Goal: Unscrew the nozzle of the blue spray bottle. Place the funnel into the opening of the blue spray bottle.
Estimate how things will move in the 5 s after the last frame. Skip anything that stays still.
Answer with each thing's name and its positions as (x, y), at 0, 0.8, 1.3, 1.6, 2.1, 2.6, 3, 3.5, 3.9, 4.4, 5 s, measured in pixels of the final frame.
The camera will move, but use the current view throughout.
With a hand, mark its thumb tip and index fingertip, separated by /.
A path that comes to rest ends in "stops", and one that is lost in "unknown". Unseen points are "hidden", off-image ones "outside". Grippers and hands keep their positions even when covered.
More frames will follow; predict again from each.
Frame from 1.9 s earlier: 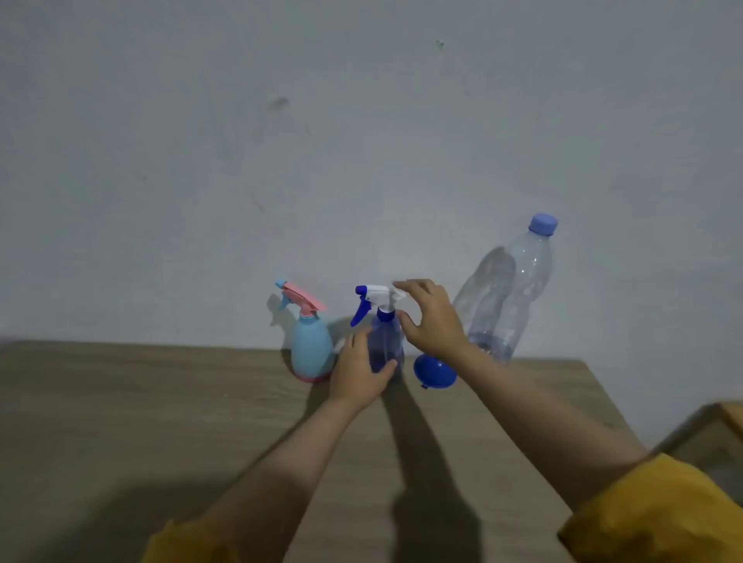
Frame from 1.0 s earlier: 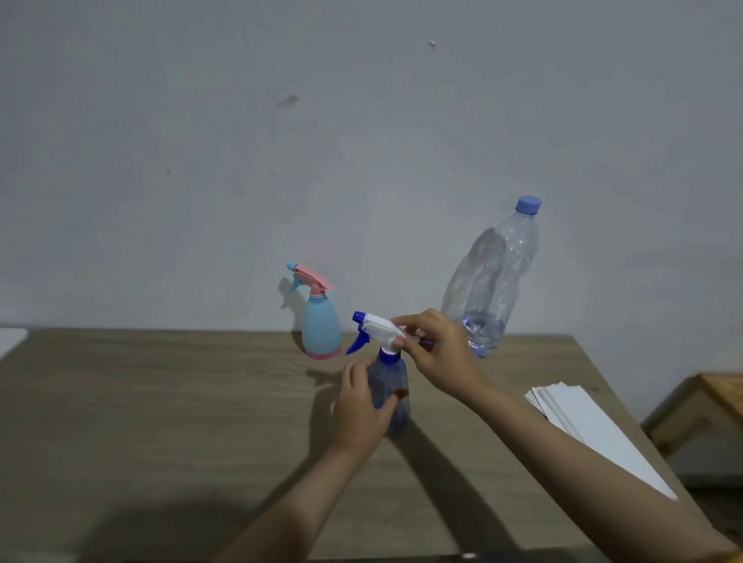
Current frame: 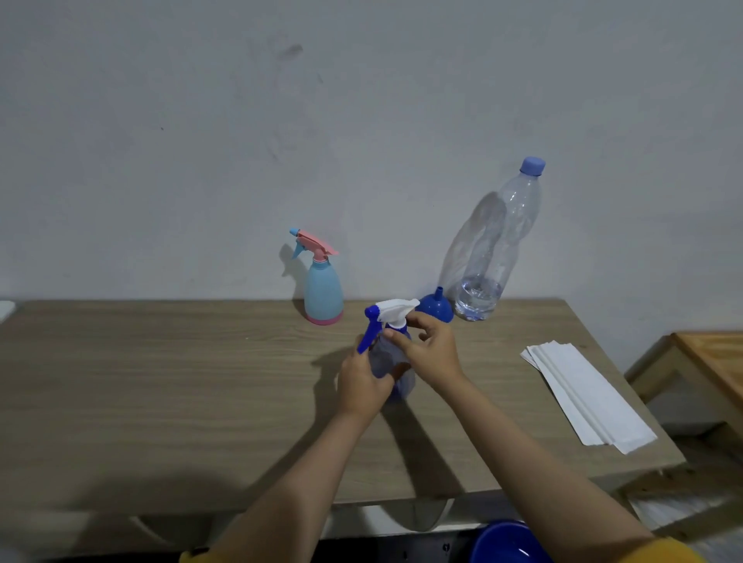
white and blue spray nozzle: (391, 313) (403, 315) (401, 313) (400, 314) (439, 231) (453, 291) (439, 346) stops
blue funnel: (435, 308) (435, 308) (435, 308) (435, 308) (435, 308) (435, 308) (435, 308) (435, 307) (429, 281) (410, 285) (401, 307)
right hand: (384, 332)/(392, 319) (401, 342)/(404, 312) (403, 341)/(408, 312) (394, 338)/(408, 303) (426, 254)/(453, 219) (458, 317)/(470, 295) (437, 359)/(450, 341) (450, 315)/(415, 296) (419, 305)/(404, 267) (406, 309)/(427, 276) (408, 347)/(423, 286)

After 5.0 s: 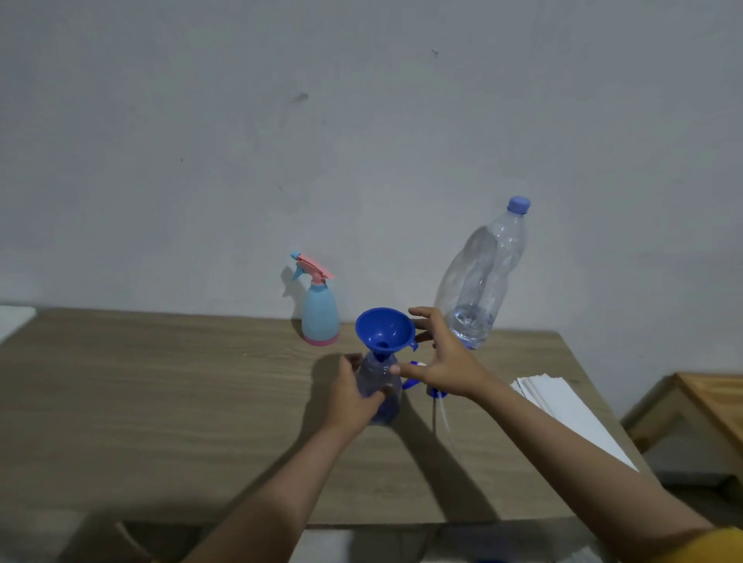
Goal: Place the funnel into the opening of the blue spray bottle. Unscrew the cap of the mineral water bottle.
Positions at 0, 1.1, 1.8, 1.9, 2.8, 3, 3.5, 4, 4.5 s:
clear mineral water bottle: (491, 276) (502, 279) (560, 357) (560, 373) (563, 382) (561, 381) (560, 378) (541, 367) (530, 361)
pale blue bottle cap: (519, 204) (517, 206) (575, 251) (575, 268) (596, 284) (595, 282) (592, 277) (607, 336) (526, 457)
left hand: (386, 391)/(362, 363) (532, 256)/(486, 229) (591, 323)/(528, 280) (592, 343)/(531, 293) (611, 347)/(552, 300) (608, 348)/(547, 300) (604, 348)/(548, 300) (576, 344)/(524, 297) (566, 346)/(512, 294)
right hand: (390, 370)/(408, 312) (511, 210)/(511, 195) (567, 264)/(565, 238) (567, 285)/(565, 259) (601, 299)/(596, 278) (590, 297)/(576, 264) (603, 285)/(580, 280) (597, 344)/(610, 338) (522, 467)/(528, 446)

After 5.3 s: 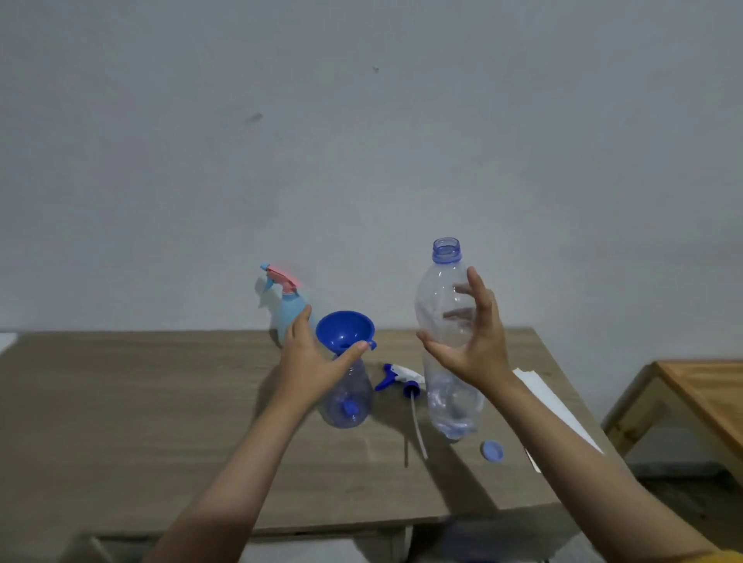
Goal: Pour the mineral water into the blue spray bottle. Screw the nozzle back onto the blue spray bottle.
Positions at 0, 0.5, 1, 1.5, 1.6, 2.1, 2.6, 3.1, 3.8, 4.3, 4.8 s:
translucent blue spray bottle: (346, 392) (346, 392) (346, 392) (346, 392) (346, 392) (346, 392) (346, 392) (346, 392) (348, 388) (308, 390) (291, 392)
blue funnel: (345, 332) (344, 329) (340, 329) (339, 329) (338, 328) (342, 327) (344, 327) (345, 328) (336, 325) (344, 333) (344, 426)
clear mineral water bottle: (450, 341) (474, 404) (486, 400) (490, 390) (489, 388) (451, 381) (459, 336) stops
left hand: (365, 344)/(309, 304) (355, 345)/(327, 312) (355, 344)/(328, 310) (354, 343)/(331, 310) (354, 342)/(331, 310) (355, 342)/(334, 311) (359, 345)/(329, 312) (357, 346)/(319, 306) (360, 367)/(345, 353) (312, 383)/(302, 362) (293, 384)/(280, 359)
right hand: (421, 333)/(471, 264) (411, 377)/(383, 290) (414, 386)/(367, 311) (421, 379)/(369, 310) (421, 378)/(370, 309) (396, 362)/(380, 278) (432, 327)/(481, 261) (430, 339)/(500, 277) (323, 351)/(325, 290) (328, 349)/(343, 312) (323, 439)/(356, 414)

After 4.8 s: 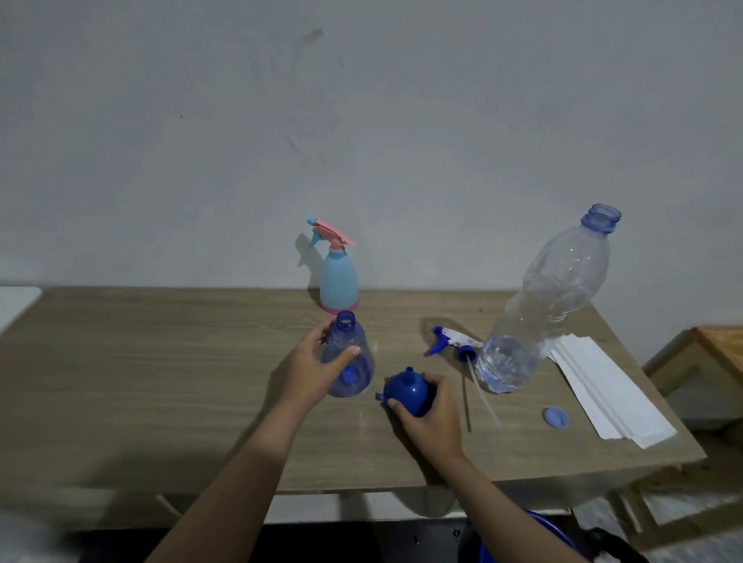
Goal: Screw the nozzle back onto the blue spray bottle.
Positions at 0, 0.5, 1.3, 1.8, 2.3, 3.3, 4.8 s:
white and blue spray nozzle: (456, 340) (456, 340) (439, 337) (426, 216) (362, 159) (333, 296) (351, 297)
right hand: (388, 405)/(419, 380) (424, 345)/(442, 320) (430, 346)/(437, 337) (403, 226)/(416, 207) (328, 166)/(359, 140) (315, 311)/(328, 284) (343, 335)/(353, 315)

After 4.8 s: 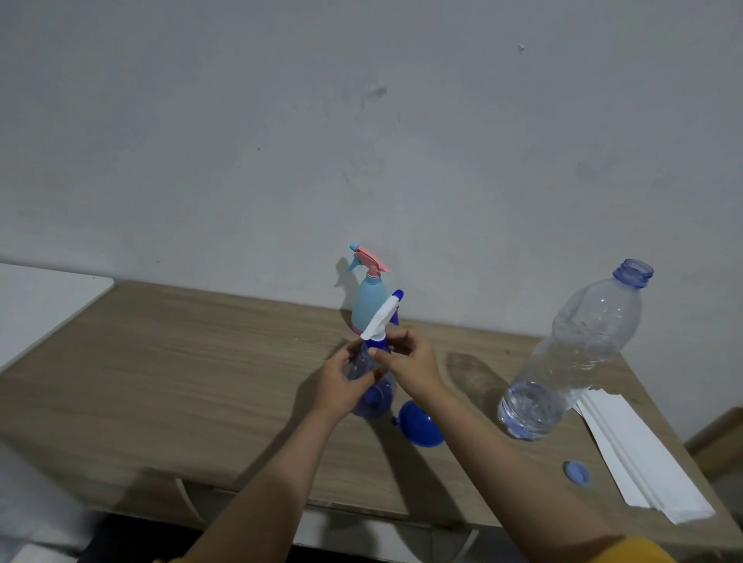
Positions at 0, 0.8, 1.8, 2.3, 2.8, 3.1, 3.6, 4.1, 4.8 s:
translucent blue spray bottle: (373, 383) (370, 383) (362, 403) (362, 501) (337, 547) (383, 532) (382, 432) (411, 337) (431, 310)
white and blue spray nozzle: (382, 318) (382, 319) (373, 315) (329, 395) (282, 436) (336, 420) (395, 328) (427, 263) (431, 256)
left hand: (380, 371)/(366, 344) (380, 375)/(364, 344) (333, 399)/(321, 366) (220, 467)/(192, 459) (217, 489)/(183, 477) (232, 480)/(203, 468) (347, 410)/(321, 375) (423, 359)/(401, 324) (436, 321)/(416, 302)
right hand: (370, 353)/(382, 336) (371, 350)/(378, 333) (354, 315)/(360, 319) (323, 413)/(318, 415) (279, 460)/(281, 472) (328, 444)/(324, 438) (379, 319)/(380, 344) (419, 261)/(433, 264) (443, 265)/(441, 253)

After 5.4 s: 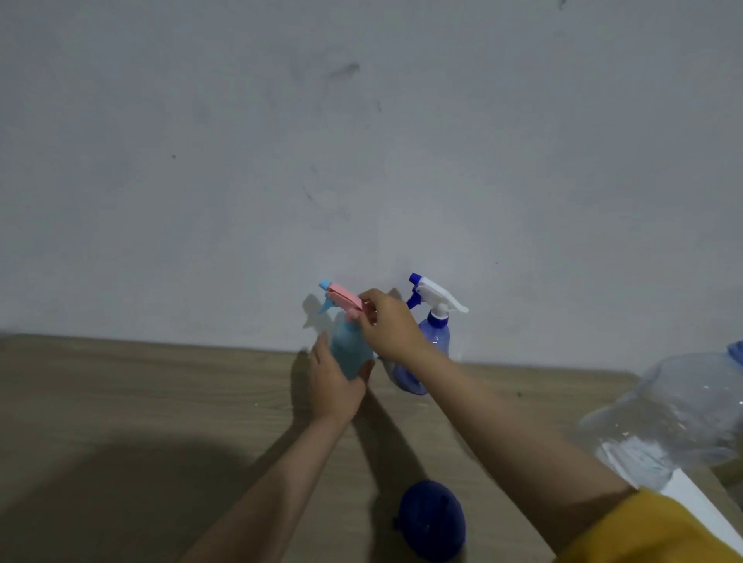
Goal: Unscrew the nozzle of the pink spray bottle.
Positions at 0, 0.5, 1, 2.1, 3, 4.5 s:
light blue spray bottle with pink base: (351, 346) (359, 408) (357, 520) (354, 514) (354, 511) (356, 506)
pink spray nozzle: (345, 298) (352, 348) (348, 460) (362, 466) (364, 467) (466, 456)
left hand: (372, 366)/(331, 334) (378, 418)/(346, 377) (381, 543)/(341, 493) (379, 543)/(342, 492) (377, 542)/(341, 494) (382, 545)/(337, 485)
right hand: (353, 309)/(360, 297) (376, 357)/(373, 352) (379, 472)/(384, 447) (355, 491)/(372, 476) (361, 505)/(370, 451) (470, 477)/(473, 462)

